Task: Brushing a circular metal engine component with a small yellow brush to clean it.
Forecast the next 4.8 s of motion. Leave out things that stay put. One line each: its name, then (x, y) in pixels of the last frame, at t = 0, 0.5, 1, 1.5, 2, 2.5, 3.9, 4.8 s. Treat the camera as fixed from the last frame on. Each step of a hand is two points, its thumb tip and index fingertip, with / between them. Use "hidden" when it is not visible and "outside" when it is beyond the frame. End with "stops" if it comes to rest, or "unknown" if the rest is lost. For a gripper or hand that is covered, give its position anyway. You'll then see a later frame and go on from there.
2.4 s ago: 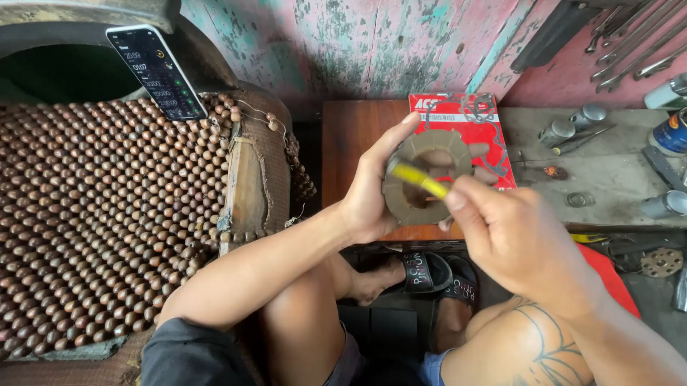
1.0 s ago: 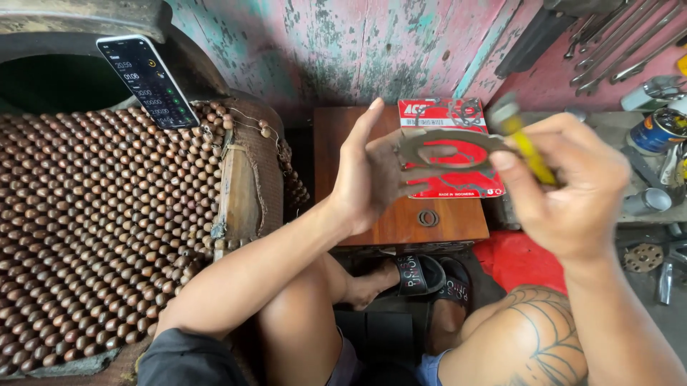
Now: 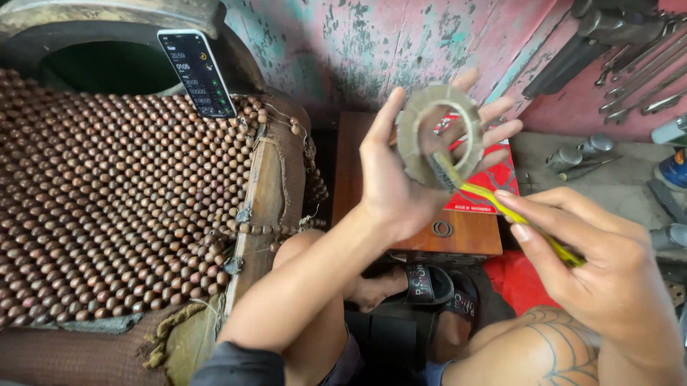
olive-brown clutch plate ring: (439, 136) (446, 196) (420, 207) (425, 215) (436, 219) (429, 220) (405, 223) (412, 211)
small yellow brush: (502, 206) (490, 243) (458, 257) (448, 252) (452, 250) (445, 245) (463, 254) (447, 211)
left hand: (404, 87)/(479, 72) (406, 162)/(467, 143) (382, 180)/(434, 155) (384, 188)/(437, 164) (394, 190)/(456, 170) (388, 197)/(436, 166) (359, 219)/(391, 170) (371, 190)/(424, 161)
right hand: (519, 225)/(498, 196) (520, 276)/(494, 238) (501, 296)/(455, 257) (493, 293)/(445, 258) (496, 289)/(451, 253) (491, 296)/(447, 248) (498, 307)/(466, 251) (464, 240)/(443, 204)

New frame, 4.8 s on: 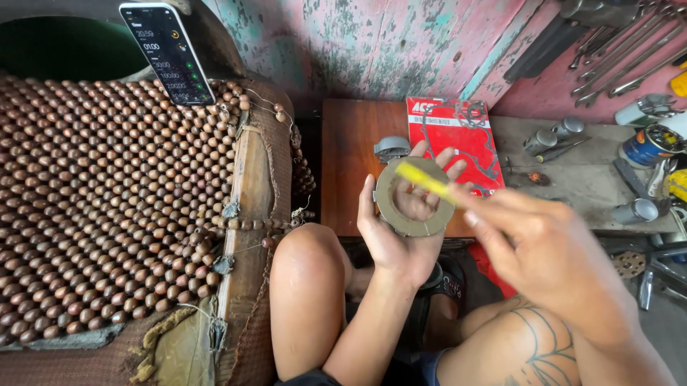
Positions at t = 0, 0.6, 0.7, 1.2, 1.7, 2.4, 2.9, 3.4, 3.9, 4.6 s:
olive-brown clutch plate ring: (415, 196) (419, 201) (418, 202) (419, 205) (424, 204) (439, 214) (439, 212) (441, 209) stops
small yellow brush: (453, 194) (459, 185) (442, 214) (440, 225) (454, 220) (472, 217) (477, 213) (476, 212) (470, 231) (479, 215)
left hand: (373, 176)/(425, 144) (379, 178)/(428, 150) (376, 181)/(427, 149) (377, 180)/(432, 151) (385, 179)/(435, 145) (402, 185)/(457, 157) (403, 182)/(457, 157) (406, 179)/(460, 160) (408, 178)/(462, 157) (414, 181)/(466, 160)
right hand: (471, 222)/(448, 187) (471, 212)/(445, 181) (460, 233)/(429, 202) (461, 241)/(424, 216) (472, 239)/(438, 212) (493, 235)/(456, 202) (495, 231)/(458, 202) (493, 229)/(454, 198) (489, 247)/(450, 219) (498, 234)/(461, 204)

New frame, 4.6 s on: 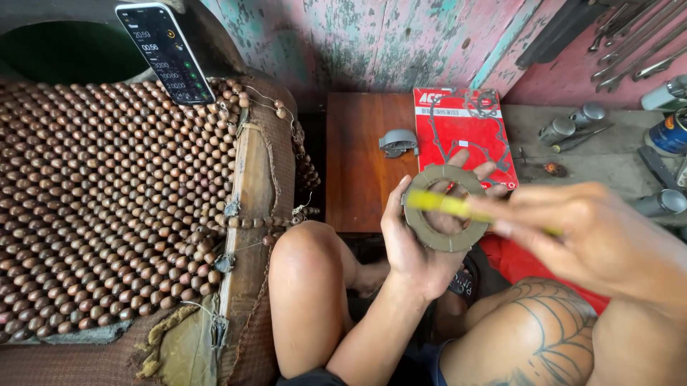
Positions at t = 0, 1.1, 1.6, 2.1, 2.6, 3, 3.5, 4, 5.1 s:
olive-brown clutch plate ring: (445, 208) (443, 208) (444, 209) (442, 210) (428, 208) (423, 204) (415, 204) (418, 203) (394, 205)
small yellow brush: (480, 212) (486, 192) (486, 193) (483, 193) (469, 202) (471, 191) (471, 186) (454, 194) (447, 261)
left hand: (412, 177)/(466, 154) (409, 177)/(463, 153) (410, 176)/(463, 155) (405, 178)/(455, 155) (387, 183)/(438, 148) (380, 181)/(435, 143) (373, 182)/(411, 164) (373, 182)/(425, 140) (346, 203)/(378, 147)
right hand: (500, 232)/(460, 200) (512, 210)/(473, 177) (506, 212)/(467, 183) (504, 221)/(470, 179) (487, 228)/(461, 188) (489, 214)/(458, 173) (489, 209)/(459, 167) (475, 217)/(449, 177) (486, 299)/(446, 253)

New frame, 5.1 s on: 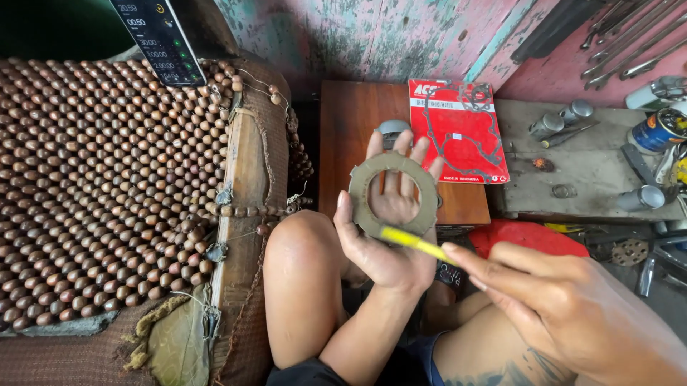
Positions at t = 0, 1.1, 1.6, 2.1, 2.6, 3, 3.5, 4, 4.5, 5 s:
olive-brown clutch plate ring: (394, 197) (384, 201) (373, 188) (377, 188) (474, 184) (563, 151) (562, 134) (495, 131) (461, 129) (452, 119)
small yellow brush: (447, 254) (478, 205) (450, 241) (475, 210) (498, 178) (599, 156) (589, 148) (505, 144) (474, 151) (492, 193)
left hand: (346, 194)/(378, 137) (336, 204)/(358, 146) (329, 186)/(356, 136) (331, 189)/(356, 134) (431, 149)/(490, 117) (519, 73)/(638, 98) (551, 53)/(645, 100) (495, 70)/(565, 97) (454, 80)/(518, 92) (430, 67)/(503, 75)
right hand: (485, 292)/(446, 247) (500, 234)/(475, 195) (479, 266)/(448, 228) (494, 233)/(475, 195) (517, 203)/(502, 164) (606, 182)/(608, 139) (596, 177)/(600, 135) (526, 169)/(515, 136) (502, 177)/(482, 143) (524, 217)/(497, 180)

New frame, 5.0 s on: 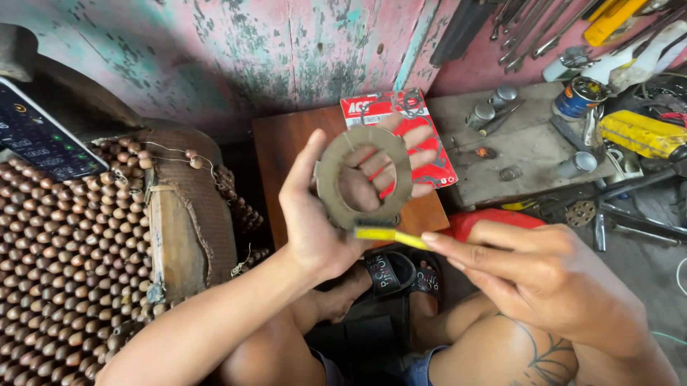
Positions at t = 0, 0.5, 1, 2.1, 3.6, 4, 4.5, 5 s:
olive-brown clutch plate ring: (364, 178) (370, 188) (363, 187) (351, 184) (351, 202) (349, 200) (345, 195) (350, 194)
small yellow brush: (424, 243) (457, 183) (439, 183) (411, 179) (388, 231) (446, 184) (369, 206) (382, 195)
left hand: (326, 131)/(403, 124) (337, 147)/(401, 125) (326, 153)/(386, 119) (300, 144)/(373, 106) (294, 165)/(372, 122) (287, 167)/(367, 117) (284, 162)/(357, 117) (292, 155)/(369, 114)
right hand: (462, 259)/(424, 233) (481, 202)/(462, 169) (461, 212)/(442, 174) (430, 211)/(413, 167) (409, 265)/(393, 218) (467, 217)/(463, 179) (401, 240)/(382, 201) (407, 228)/(393, 186)

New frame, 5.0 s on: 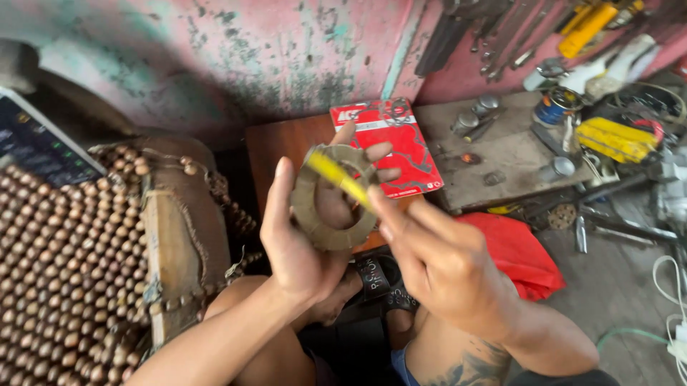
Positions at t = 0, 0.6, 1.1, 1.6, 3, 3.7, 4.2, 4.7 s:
olive-brown clutch plate ring: (336, 197) (341, 195) (344, 194) (345, 196) (370, 216) (375, 218) (372, 215) (340, 187)
small yellow brush: (365, 197) (375, 206) (364, 220) (363, 227) (413, 204) (409, 241) (408, 250) (433, 221)
left hand: (283, 162)/(353, 125) (292, 153)/(362, 127) (305, 160)/(356, 125) (307, 158)/(366, 128) (349, 167)/(411, 160) (369, 172)/(419, 175) (355, 163)/(416, 168) (297, 156)/(365, 126)
right hand: (388, 227)/(374, 189) (400, 233)/(381, 200) (391, 247)/(374, 215) (404, 255)/(375, 224) (439, 219)/(422, 196) (442, 242)/(410, 231) (453, 251)/(412, 246) (460, 237)/(439, 209)

